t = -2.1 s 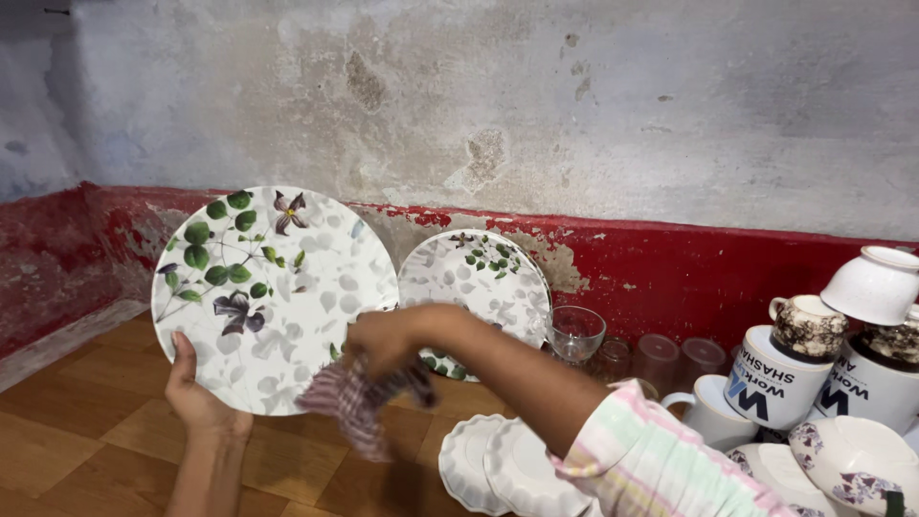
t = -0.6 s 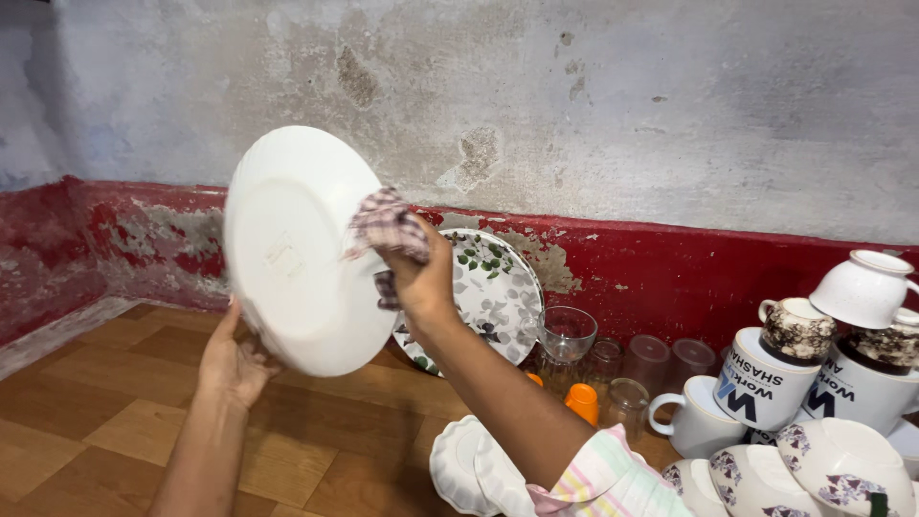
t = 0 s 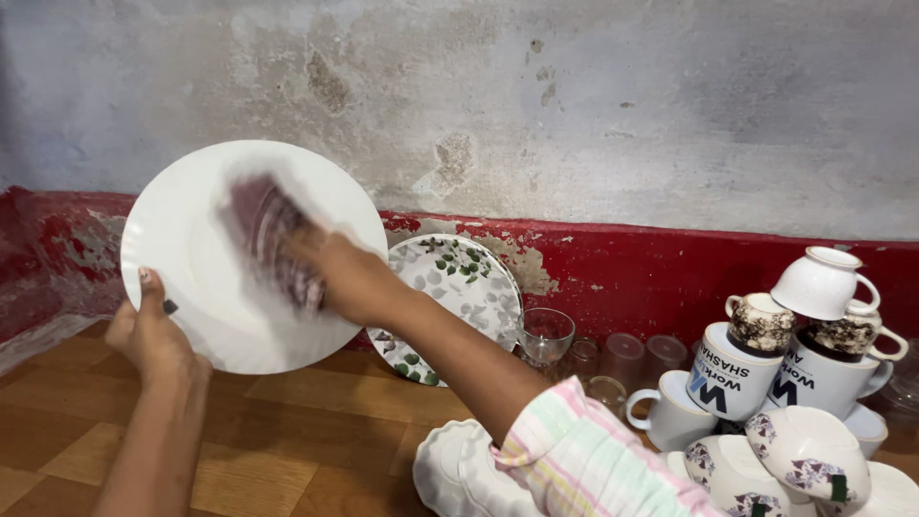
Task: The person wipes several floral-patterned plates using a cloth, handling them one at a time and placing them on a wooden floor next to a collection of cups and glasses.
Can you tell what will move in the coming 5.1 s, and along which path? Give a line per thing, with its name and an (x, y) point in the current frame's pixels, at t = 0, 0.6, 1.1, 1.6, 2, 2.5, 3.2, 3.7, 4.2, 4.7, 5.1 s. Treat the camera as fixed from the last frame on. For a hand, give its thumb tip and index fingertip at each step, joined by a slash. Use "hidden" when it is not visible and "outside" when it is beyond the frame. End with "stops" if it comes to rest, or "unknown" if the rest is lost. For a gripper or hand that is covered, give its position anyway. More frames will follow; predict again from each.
large white floral-patterned plate: (253, 256) (247, 259) (223, 269) (243, 329) (292, 326) (336, 307) (404, 297) (408, 305) (417, 304) stops
maroon and white checked cloth: (273, 241) (258, 263) (351, 310) (409, 339) (425, 301) (454, 332) (484, 303) (488, 312) (496, 318) (492, 318) (482, 301)
left hand: (147, 270)/(167, 286) (147, 245)/(156, 260) (68, 283)/(112, 317) (64, 296)/(106, 277) (189, 325)/(200, 326) (258, 304)/(261, 309) (346, 281)/(347, 289) (349, 283)/(349, 288) (363, 270)/(360, 273) (374, 290)/(351, 290) (373, 291)/(349, 292)
right hand: (336, 293)/(281, 241) (320, 297)/(287, 282) (387, 283)/(361, 295) (378, 300)/(369, 300) (400, 307)/(419, 305) (444, 305)/(454, 299) (479, 269)/(484, 261) (484, 279)/(487, 271) (493, 284)/(495, 275) (495, 296)/(501, 283) (500, 302)/(501, 289)

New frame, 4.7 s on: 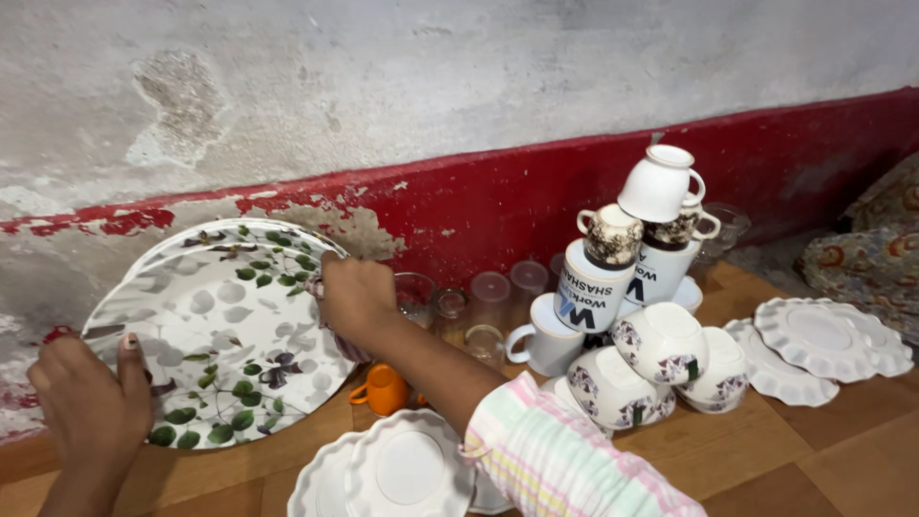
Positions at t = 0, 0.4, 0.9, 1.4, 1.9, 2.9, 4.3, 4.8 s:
maroon and white checked cloth: (336, 325) (316, 305) (317, 300) (317, 297) (312, 300) (347, 331) (333, 312) (343, 318)
left hand: (136, 346)/(92, 361) (134, 350)/(87, 369) (128, 349)/(85, 364) (125, 349)/(83, 365) (120, 347)/(74, 365) (133, 365)/(86, 366) (135, 351)/(92, 355) (145, 354)/(82, 347)
right hand: (331, 295)/(334, 275) (340, 299)/(336, 282) (343, 308)/(335, 280) (343, 298)/(335, 278) (337, 302)/(331, 274) (321, 283)/(321, 289) (323, 286)/(321, 245) (330, 275)/(328, 249)

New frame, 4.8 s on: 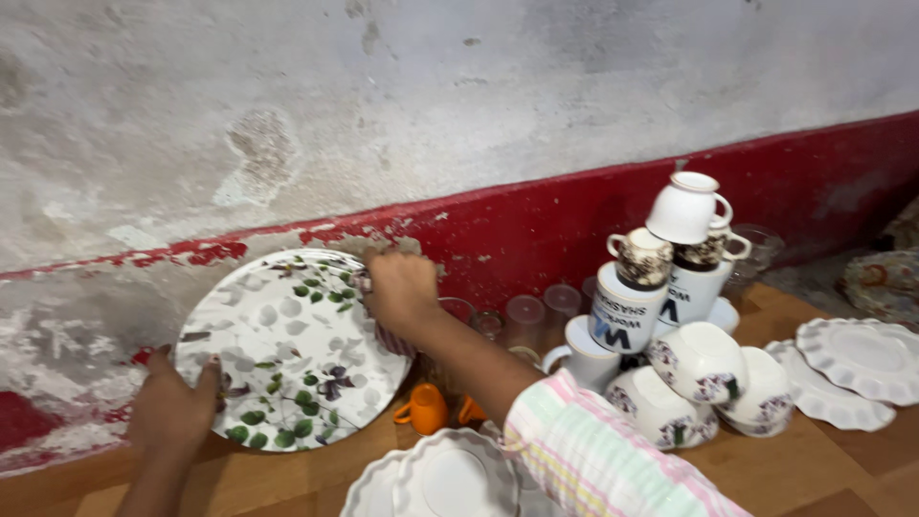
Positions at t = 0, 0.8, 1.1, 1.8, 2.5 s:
maroon and white checked cloth: (388, 330) (322, 262) (282, 372) (308, 404) (315, 401)
left hand: (215, 363)/(164, 357) (209, 346)/(163, 331) (205, 348)/(157, 334) (178, 354)/(168, 354) (192, 343)/(192, 348)
right hand: (376, 291)/(374, 268) (355, 241)/(355, 231) (307, 337)/(312, 322) (318, 374)/(365, 328) (320, 379)/(362, 325)

